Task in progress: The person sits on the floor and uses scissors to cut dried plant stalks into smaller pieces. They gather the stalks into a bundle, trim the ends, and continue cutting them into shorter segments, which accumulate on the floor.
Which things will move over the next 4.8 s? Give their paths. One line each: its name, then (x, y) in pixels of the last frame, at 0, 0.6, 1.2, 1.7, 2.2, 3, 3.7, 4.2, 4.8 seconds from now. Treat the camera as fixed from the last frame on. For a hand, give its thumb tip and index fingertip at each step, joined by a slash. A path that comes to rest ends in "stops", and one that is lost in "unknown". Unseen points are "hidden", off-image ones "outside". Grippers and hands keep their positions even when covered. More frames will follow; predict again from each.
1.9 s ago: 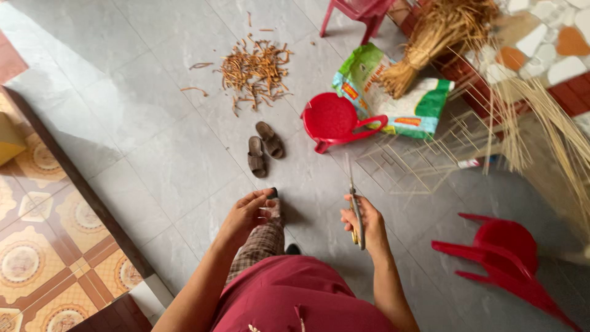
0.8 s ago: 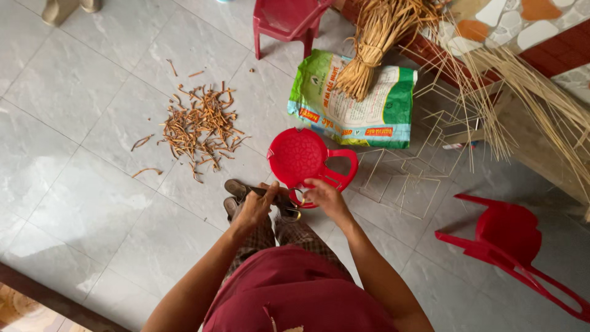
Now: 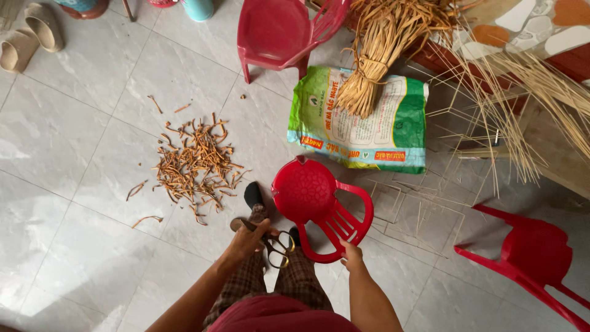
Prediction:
metal scissors: (265, 239) (200, 192) (211, 163) (252, 120) (298, 76) outside outside (400, 59) (383, 63)
small bright red plastic chair: (313, 201) (298, 202) (322, 212) stops
larger pinkish-red plastic chair: (281, 30) (281, 30) (281, 30) (281, 30) (281, 30) outside (245, 2) stops
large bundle of dried stalks: (383, 48) (383, 48) (383, 48) (383, 48) (383, 48) (383, 48) (383, 48) (383, 48) outside
left hand: (265, 221)/(274, 232) (200, 173)/(211, 186) (211, 147)/(223, 160) (251, 103)/(259, 112) (249, 111)/(254, 111) (236, 112)/(236, 110) (238, 127)/(239, 123) (233, 135)/(232, 133) (231, 137)/(230, 135)
right hand: (337, 230)/(342, 236) (313, 228)/(315, 236) (306, 205)/(320, 207) (261, 135)/(259, 113) (291, 74)/(300, 64) outside (333, 7)/(341, 4) (388, 57)/(411, 57) (375, 57)/(390, 54)

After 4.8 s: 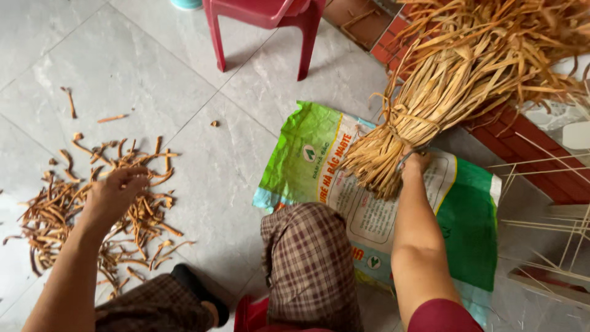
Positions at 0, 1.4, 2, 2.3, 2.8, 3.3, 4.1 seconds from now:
metal scissors: (411, 153) hidden outside outside (147, 278) (148, 283) (148, 307)
large bundle of dried stalks: (447, 88) (103, 192) outside (41, 319) (55, 281) stops
left hand: (141, 181)/(142, 175) outside outside outside outside outside outside
right hand: (405, 141)/(422, 145) outside outside outside (140, 296)/(147, 275) (139, 299)/(150, 278) (144, 320)/(147, 301)

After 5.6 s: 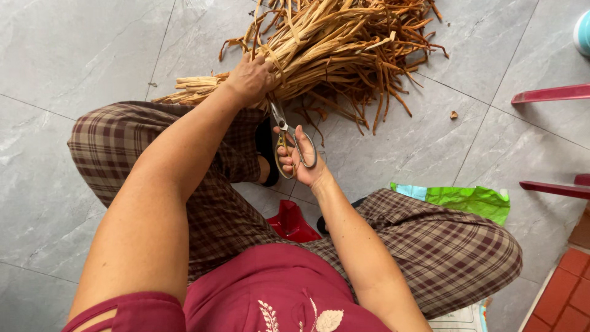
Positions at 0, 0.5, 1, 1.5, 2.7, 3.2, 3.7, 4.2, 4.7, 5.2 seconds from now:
metal scissors: (285, 129) (281, 131) (279, 128) (277, 134) (387, 128) (391, 128) (380, 128) (371, 113) (382, 93) (484, 98)
handful of dried stalks: hidden hidden hidden hidden hidden hidden hidden (314, 70) (352, 77) (372, 106)
left hand: (269, 83)/(267, 84) (269, 85)/(269, 83) (270, 91)/(270, 89) (267, 91)/(269, 89) (248, 77)/(231, 54) (263, 93)/(250, 86) (284, 85)/(279, 84) (318, 92)/(315, 94) (372, 77)/(369, 77) (392, 113)/(390, 118)
right hand: (302, 126)/(277, 130) (298, 127)/(272, 131) (296, 125)/(271, 130) (284, 131)/(271, 134) (382, 155)/(396, 130) (383, 144)/(392, 129) (374, 139)/(381, 125) (357, 124)/(361, 115) (353, 111)/(364, 95) (451, 101)/(462, 89)

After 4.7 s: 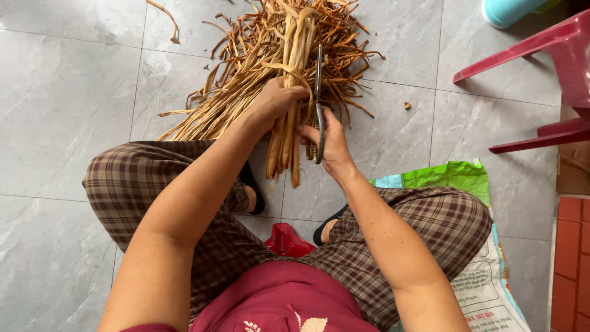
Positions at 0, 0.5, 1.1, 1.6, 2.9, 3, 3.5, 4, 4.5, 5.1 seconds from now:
metal scissors: (319, 103) (401, 84) (365, 110) (412, 104) (317, 132) (316, 133) (339, 128) (314, 144) (308, 73) (323, 125)
handful of dried stalks: (290, 97) (313, 116) (332, 158) (185, 41) (306, 130) (303, 135) (227, 64) (196, 36) (210, 29) (236, 19)
left hand: (307, 92)/(305, 93) (330, 117)/(332, 122) (336, 185)/(330, 179) (238, 51)/(245, 44) (306, 97)/(326, 114) (309, 94)/(322, 102) (254, 28)/(250, 52) outside outside outside
right hand: (299, 124)/(306, 109) (375, 94)/(382, 82) (349, 110)/(356, 107) (395, 105)/(400, 103) (296, 157)/(306, 129) (291, 160)/(301, 130) (328, 133)/(324, 122) (303, 158)/(309, 136) (296, 78)/(296, 76) (312, 132)/(320, 122)

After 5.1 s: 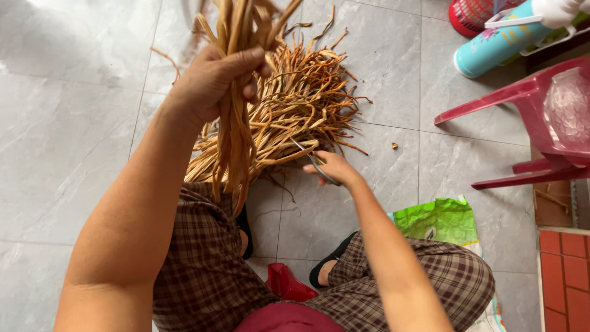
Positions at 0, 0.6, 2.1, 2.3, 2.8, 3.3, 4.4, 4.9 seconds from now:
metal scissors: (313, 161) (428, 180) (441, 174) (444, 173) (445, 174) (449, 181) (425, 176) (429, 173)
handful of dried stalks: (235, 83) (323, 88) (326, 91) (331, 96) (335, 97) (338, 103) (332, 139) (336, 132)
left hand: (259, 49)/(270, 46) (355, 86)/(356, 90) (344, 109)/(329, 115) (344, 120)/(330, 123) (338, 123)/(328, 123) (346, 135)/(344, 130) (336, 160)/(331, 147) (346, 150)/(339, 141)
right hand: (304, 169)/(311, 159) (411, 200)/(424, 165) (429, 191)/(430, 157) (433, 192)/(434, 156) (421, 195)/(436, 160) (433, 199)/(441, 166) (414, 194)/(414, 166) (416, 192)/(416, 169)

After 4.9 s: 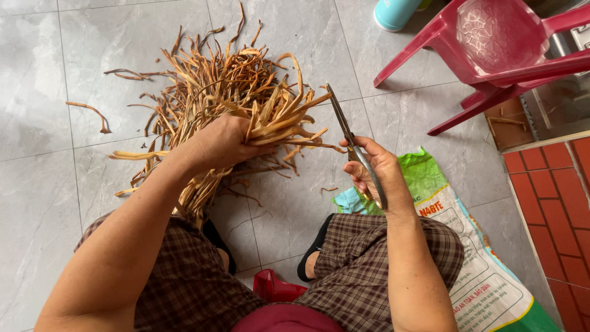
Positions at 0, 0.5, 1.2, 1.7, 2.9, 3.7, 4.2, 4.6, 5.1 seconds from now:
metal scissors: (352, 145) (352, 147) (306, 165) (366, 137) (339, 144) (331, 166) (341, 147) (377, 153) (350, 153)
handful of dried stalks: (254, 134) (252, 142) (255, 141) (262, 131) (290, 147) (309, 159) (279, 133) (236, 114) (244, 149)
left hand: (268, 148)/(262, 141) (261, 156)/(254, 148) (271, 148)/(264, 145) (278, 142)/(271, 143) (296, 169)/(286, 167) (319, 192)/(321, 141) (295, 147)/(287, 153) (252, 129)/(245, 130) (241, 169)/(236, 162)
right hand: (343, 167)/(342, 144) (345, 166)/(343, 144) (298, 197)/(307, 161) (351, 153)/(349, 135) (315, 166)/(330, 143) (308, 158)/(316, 137) (323, 155)/(336, 129) (374, 182)/(374, 151) (352, 176)/(340, 146)

